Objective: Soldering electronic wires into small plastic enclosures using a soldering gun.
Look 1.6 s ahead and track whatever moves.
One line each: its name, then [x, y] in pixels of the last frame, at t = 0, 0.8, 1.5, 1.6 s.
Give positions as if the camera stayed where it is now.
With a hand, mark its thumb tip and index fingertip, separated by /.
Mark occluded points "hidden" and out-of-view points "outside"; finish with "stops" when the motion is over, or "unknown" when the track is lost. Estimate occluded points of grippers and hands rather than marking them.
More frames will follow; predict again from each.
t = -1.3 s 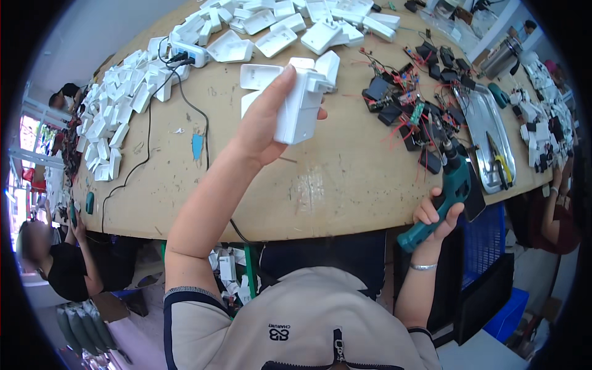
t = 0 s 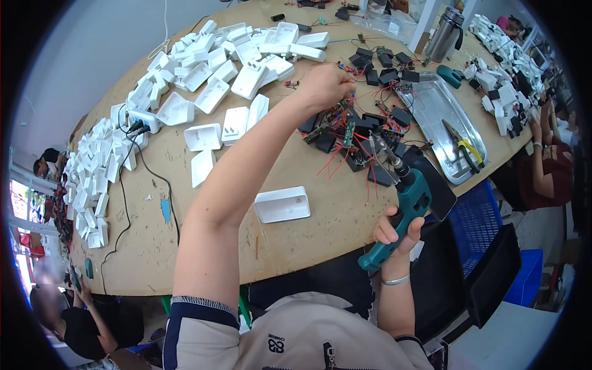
teal soldering gun: [410, 203] [415, 204] [349, 215] [350, 215]
left hand: [355, 85]/[348, 81] [192, 192]/[197, 182] [286, 236]/[288, 231] [288, 236]/[288, 231]
right hand: [426, 222]/[391, 205] [428, 222]/[390, 194] [359, 220]/[337, 191] [360, 219]/[337, 192]

